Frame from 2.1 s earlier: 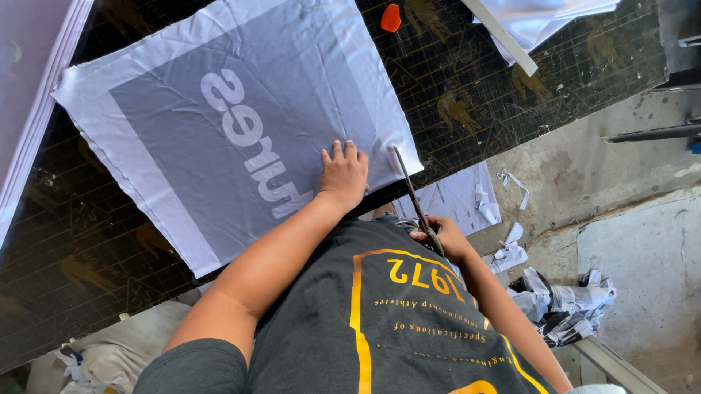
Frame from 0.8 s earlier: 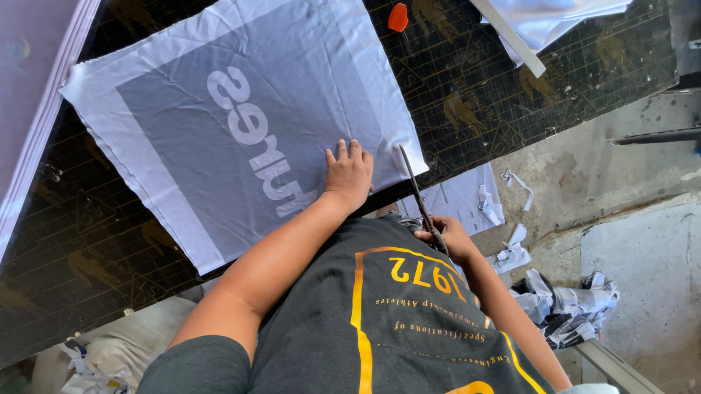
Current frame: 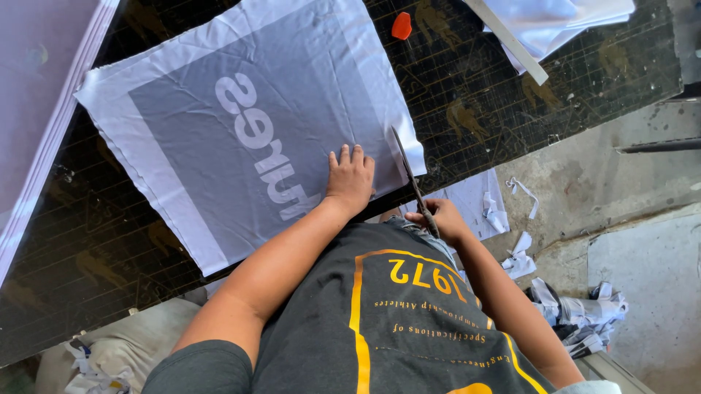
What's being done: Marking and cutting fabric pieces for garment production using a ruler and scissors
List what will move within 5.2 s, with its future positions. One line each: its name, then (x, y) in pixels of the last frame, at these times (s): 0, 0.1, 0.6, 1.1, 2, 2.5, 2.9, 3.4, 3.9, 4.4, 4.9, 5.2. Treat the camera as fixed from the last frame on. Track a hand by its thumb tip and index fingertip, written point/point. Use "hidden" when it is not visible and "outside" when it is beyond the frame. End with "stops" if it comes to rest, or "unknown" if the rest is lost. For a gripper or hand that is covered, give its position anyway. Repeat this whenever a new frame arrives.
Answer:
large metal tailor's scissors: (416, 190) (413, 184) (406, 158) (396, 136) (380, 87) (368, 51) (358, 30) (372, 14) (480, 54) stops
narrow white fabric strip: hidden hidden hidden hidden hidden (378, 65) (378, 65) (378, 65) (378, 65) (386, 78) hidden hidden
left hand: (372, 192)/(366, 161) (372, 193)/(366, 160) (363, 140)/(350, 111) (351, 138)/(337, 89) (349, 138)/(336, 90) (347, 137)/(336, 88) (348, 136)/(335, 87) (348, 137)/(334, 88) (354, 138)/(340, 106) (274, 218)/(254, 212) stops
right hand: (405, 217)/(418, 220) (403, 215)/(415, 216) (394, 186)/(409, 191) (386, 165)/(401, 168) (369, 113)/(385, 118) (357, 79)/(374, 85) (344, 55)/(361, 58) (355, 46)/(373, 48) (472, 97)/(485, 89) (422, 147)/(418, 146) (465, 192)/(474, 192) (406, 160)/(421, 158)

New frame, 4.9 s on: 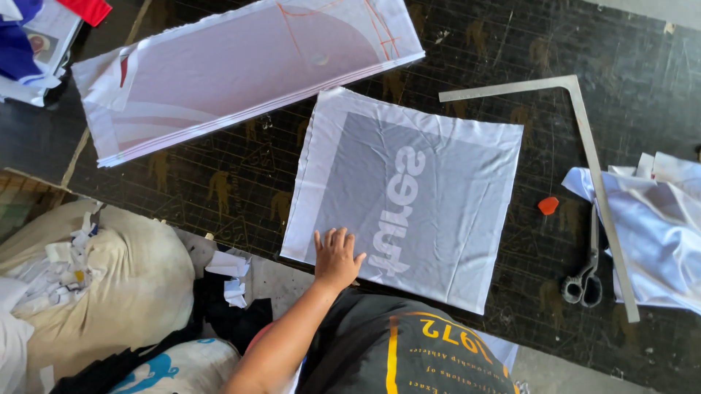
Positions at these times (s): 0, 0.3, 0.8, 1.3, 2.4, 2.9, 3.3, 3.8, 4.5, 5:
large metal tailor's scissors: (589, 266) (589, 266) (589, 266) (591, 256) (333, 342) (312, 339) (312, 319) (308, 305) (314, 274) (324, 253)
grey fabric panel with white lettering: (401, 199) (401, 199) (406, 196) (407, 198) (408, 203) (401, 210) (401, 216) (404, 215) (419, 203) (419, 203)
left hand: (364, 256)/(351, 239) (364, 254)/(353, 236) (345, 261)/(337, 242) (302, 260)/(293, 255) (295, 271)/(296, 260) (297, 265)/(292, 260) (294, 265)/(289, 261) (293, 266)/(288, 263) (291, 260)/(292, 262) (307, 230)/(312, 187)
right hand: (509, 357)/(514, 364) (492, 293)/(502, 300) (490, 286)/(497, 288) (576, 290)/(587, 285) (320, 369)/(328, 372) (293, 363)/(302, 375) (291, 339)/(299, 346) (282, 323)/(292, 329) (287, 293)/(299, 299) (299, 271)/(307, 279)

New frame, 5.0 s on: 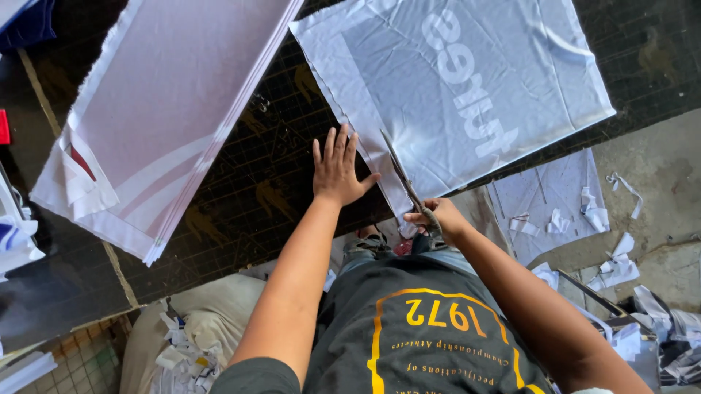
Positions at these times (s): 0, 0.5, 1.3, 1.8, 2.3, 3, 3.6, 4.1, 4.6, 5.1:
large metal tailor's scissors: (409, 186) (393, 155) (371, 107) (352, 71) (374, 132) (648, 123) (692, 25) (694, 37) (694, 37) (681, 41)
grey fabric panel with white lettering: (460, 77) (460, 77) (460, 77) (460, 77) (460, 77) (460, 77) (462, 63) (422, 92) (425, 84) (403, 96)
wider white fabric strip: hidden hidden (348, 115) (348, 115) (341, 121) (353, 286) hidden hidden hidden hidden
left hand: (383, 176)/(354, 133) (377, 179)/(354, 131) (378, 175)/(355, 132) (377, 179)/(354, 133) (358, 159)/(353, 150) (372, 306)/(360, 302) (422, 185)/(401, 186) (318, 194)/(298, 186) (378, 108)/(338, 87) (371, 100)/(337, 73)
right hand: (404, 217)/(416, 218) (388, 188)/(402, 190) (367, 141)/(383, 145) (349, 101)/(365, 107) (383, 166)/(393, 165) (615, 158)/(618, 156) (668, 76)/(674, 61) (524, 98)/(519, 77) (503, 92)/(502, 53) (669, 83)/(672, 76)

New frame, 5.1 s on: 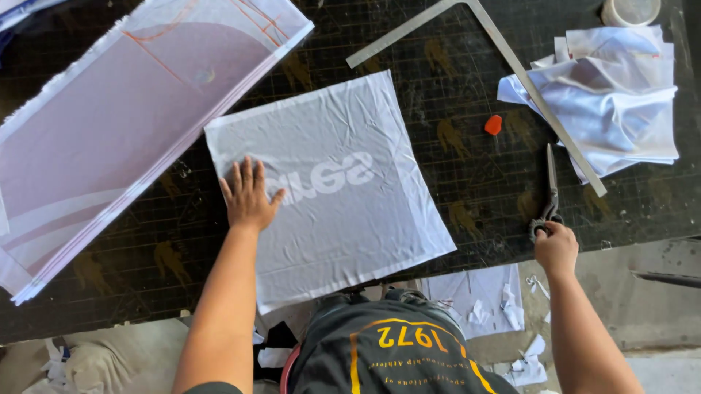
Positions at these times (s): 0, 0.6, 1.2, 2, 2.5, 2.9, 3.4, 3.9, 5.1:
large metal tailor's scissors: (550, 200) (491, 296) (448, 299) (447, 294) (449, 294) (436, 262) (427, 234) (418, 209) (404, 146)
left hand: (284, 191)/(258, 161) (408, 240)/(397, 203) unknown
right hand: (541, 230)/(545, 224) (479, 323)/(488, 324) (440, 330)/(449, 328) (441, 326)/(450, 324) (438, 323)/(451, 324) (424, 297)/(438, 298) (417, 269)/(429, 268) (409, 243)/(422, 242) (392, 169)/(408, 174)

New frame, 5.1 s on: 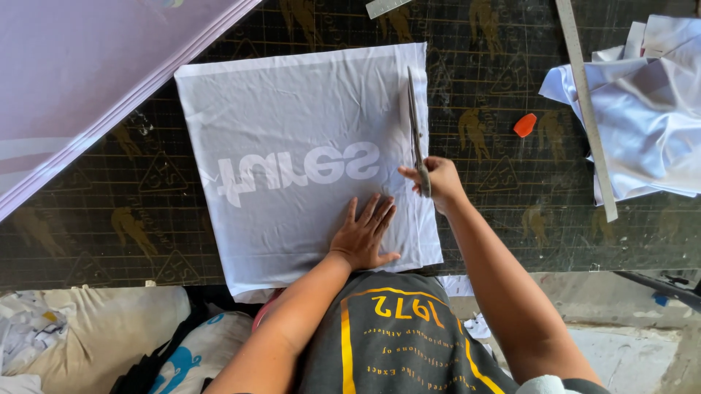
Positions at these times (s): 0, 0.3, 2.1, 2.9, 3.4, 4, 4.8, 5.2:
large metal tailor's scissors: (417, 144) (416, 128) (519, 119) stops
grey fabric panel with white lettering: (310, 167) (310, 167) (358, 170) (332, 164) (350, 172) (355, 168) stops
narrow white fabric strip: (427, 153) (427, 153) (520, 308) hidden hidden hidden hidden hidden
left hand: (397, 256)/(395, 207) (397, 256)/(394, 207) (453, 199)/(444, 151) (295, 225)/(259, 206) (293, 266)/(274, 244) (304, 258)/(284, 235) (269, 273)/(271, 268) (263, 273)/(268, 271)
right hand: (398, 168)/(415, 176) (396, 153)/(414, 158) (484, 296)/(488, 290) (416, 185)/(412, 163) (400, 254)/(413, 223) (420, 226)/(431, 197) (427, 263)/(429, 249) (435, 264)/(435, 252)

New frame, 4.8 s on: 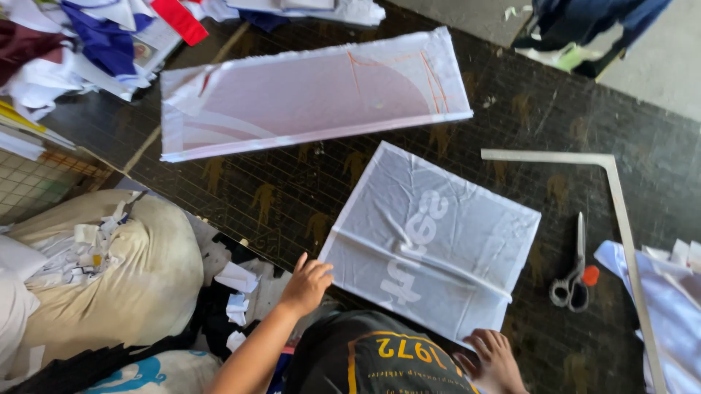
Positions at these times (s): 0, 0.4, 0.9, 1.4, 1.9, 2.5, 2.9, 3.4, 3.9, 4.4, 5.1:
grey fabric panel with white lettering: (427, 243) (424, 241) (422, 250) (425, 235) (429, 225) (462, 232) (535, 203) (618, 170) stops
long stack of pink printed fabric: (318, 96) (318, 96) (318, 96) (318, 96) (318, 96) (318, 96) (318, 96) (318, 96) (318, 96) (305, 89) (301, 84)
left hand: (328, 281)/(330, 279) (325, 277)/(328, 278) (346, 230)/(347, 228) (352, 250)/(353, 243) (379, 218)/(379, 208) (338, 298)/(335, 266) (342, 294)/(342, 263) (342, 281)/(337, 262) (214, 174)/(216, 184) (214, 145)/(214, 161) (204, 146)/(189, 167)
right hand: (460, 350)/(466, 337) (465, 359)/(468, 348) (511, 309)/(503, 311) (478, 304)/(478, 299) (492, 252)/(504, 232) (499, 246)/(492, 233) unknown

